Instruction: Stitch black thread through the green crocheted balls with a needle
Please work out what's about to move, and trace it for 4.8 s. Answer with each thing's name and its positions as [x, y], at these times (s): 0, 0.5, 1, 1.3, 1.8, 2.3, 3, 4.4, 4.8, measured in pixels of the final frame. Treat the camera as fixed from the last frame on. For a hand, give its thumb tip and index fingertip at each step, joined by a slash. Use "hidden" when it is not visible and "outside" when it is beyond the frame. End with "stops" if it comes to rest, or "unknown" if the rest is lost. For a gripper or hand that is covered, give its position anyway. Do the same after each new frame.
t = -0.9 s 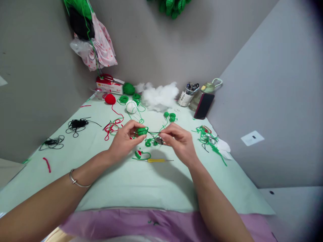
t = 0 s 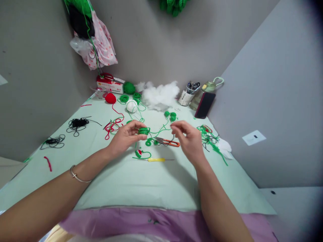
green crocheted ball: [144, 131] [145, 132] [146, 134] [147, 137] [147, 137] [147, 136] [148, 136] [122, 115] [136, 127]
black thread with needle: [171, 139] [155, 138] [154, 138] [155, 141] [153, 142] [153, 142] [154, 141] [197, 120] [150, 139]
left hand: [148, 136]/[145, 129] [149, 138]/[147, 130] [150, 139]/[149, 132] [151, 142]/[151, 135] [150, 141]/[151, 135] [151, 140]/[149, 135] [150, 141]/[149, 134] [127, 118]/[124, 114] [139, 131]/[139, 126]
right hand: [174, 127]/[172, 127] [159, 136]/[155, 140] [158, 137]/[154, 142] [154, 139]/[153, 142] [151, 139]/[154, 143] [152, 139]/[153, 141] [156, 140]/[153, 139] [269, 118]/[260, 128] [162, 128]/[160, 127]

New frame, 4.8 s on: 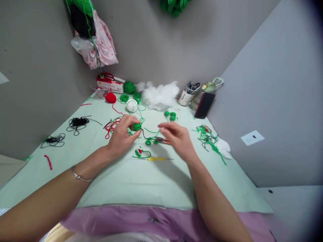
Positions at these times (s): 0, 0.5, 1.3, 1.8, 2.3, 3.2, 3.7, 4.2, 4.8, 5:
green crocheted ball: [137, 126] [140, 130] [146, 131] [147, 133] [147, 136] [146, 132] [146, 132] [146, 135] [148, 136] [150, 141]
black thread with needle: [150, 138] [153, 134] [146, 165] stops
left hand: [139, 130]/[140, 125] [142, 132]/[143, 128] [148, 137]/[149, 129] [148, 138]/[150, 131] [150, 141]/[150, 134] [150, 137]/[148, 130] [149, 136]/[146, 130] [151, 138]/[146, 133] [152, 136]/[151, 137] [153, 140]/[153, 141]
right hand: [163, 128]/[161, 126] [158, 136]/[159, 140] [160, 135]/[157, 136] [158, 139]/[154, 142] [152, 138]/[153, 142] [151, 136]/[152, 140] [152, 140]/[150, 139] [149, 137]/[153, 139] [150, 138]/[154, 137] [154, 135]/[153, 138]

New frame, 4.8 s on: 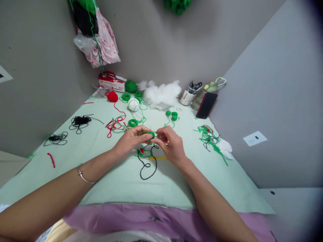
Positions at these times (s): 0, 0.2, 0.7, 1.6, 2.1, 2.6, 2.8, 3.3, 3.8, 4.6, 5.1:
green crocheted ball: [150, 135] [152, 140] [150, 143] [144, 138] [143, 139] [149, 145] [147, 146] [149, 136] [149, 137] [151, 139] [152, 140]
black thread with needle: [148, 164] [148, 164] [152, 162] [154, 139] [186, 125] [186, 132] [187, 132] [186, 129] [187, 128] [181, 130] [181, 130]
orange thread snips: hidden hidden [170, 141] [170, 141] [170, 141] [170, 141] [170, 141] [168, 140] [170, 133] [165, 138] [163, 139]
left hand: [154, 136]/[153, 136] [156, 139]/[155, 140] [155, 138]/[156, 144] [149, 130]/[148, 139] [149, 131]/[147, 140] [156, 142]/[153, 143] [154, 140]/[154, 145] [152, 138]/[156, 130] [153, 141]/[157, 126] [154, 143]/[158, 128] [154, 145]/[158, 129]
right hand: [153, 137]/[156, 136] [156, 135]/[155, 137] [176, 121]/[177, 122] [157, 139]/[155, 147] [202, 116]/[205, 120] [202, 117]/[208, 123] [198, 118]/[197, 123] [171, 142]/[168, 143] [169, 133]/[169, 141] [160, 138]/[162, 146] [160, 140]/[163, 147]

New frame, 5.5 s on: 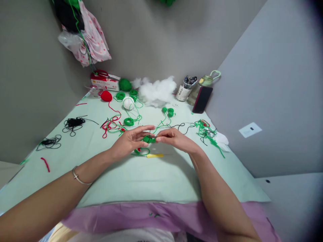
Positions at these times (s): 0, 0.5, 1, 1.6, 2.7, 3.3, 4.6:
green crocheted ball: [148, 139] [147, 141] [148, 140] [140, 132] hidden [141, 134] [141, 134]
black thread with needle: [177, 126] [177, 126] [177, 126] [178, 130] [179, 130] [176, 129] [162, 129]
orange thread snips: [157, 137] [158, 139] [164, 142] stops
left hand: [150, 145]/[154, 127] [150, 147]/[155, 129] [150, 146]/[154, 128] [146, 134]/[148, 123] [159, 142]/[160, 145] [172, 153]/[172, 158] [153, 113]/[155, 112]
right hand: [156, 140]/[158, 145] [156, 142]/[159, 147] [161, 149]/[161, 150] [177, 123]/[175, 126] [193, 123]/[189, 123] [184, 116]/[182, 114] [167, 116]/[162, 107]

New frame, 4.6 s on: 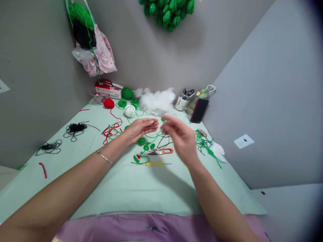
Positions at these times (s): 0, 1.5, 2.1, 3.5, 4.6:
black thread with needle: [164, 139] [171, 120] [163, 131] [157, 131] [148, 135]
left hand: [154, 122]/[156, 121] [98, 114]/[98, 113] [146, 139]/[148, 135] [145, 140]/[147, 142] [145, 138]/[142, 145]
right hand: [168, 127]/[164, 119] [250, 125]/[250, 135] [146, 136]/[144, 144] [147, 141]/[144, 144] [155, 132]/[155, 138]

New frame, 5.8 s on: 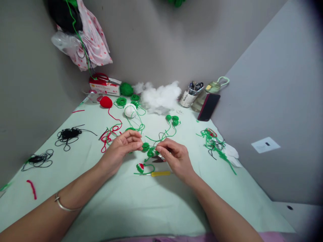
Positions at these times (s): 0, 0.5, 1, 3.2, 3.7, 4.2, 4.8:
black thread with needle: [150, 155] [165, 143] [163, 144] hidden hidden [141, 163] [141, 163]
green crocheted ball: [176, 119] [176, 119] [176, 119] [176, 119] [176, 119] [177, 118] [157, 144]
left hand: [145, 144]/[142, 142] [146, 142]/[145, 149] [150, 155]/[145, 157] unknown
right hand: [157, 147]/[156, 154] [148, 160]/[145, 164] [153, 151]/[153, 157] unknown

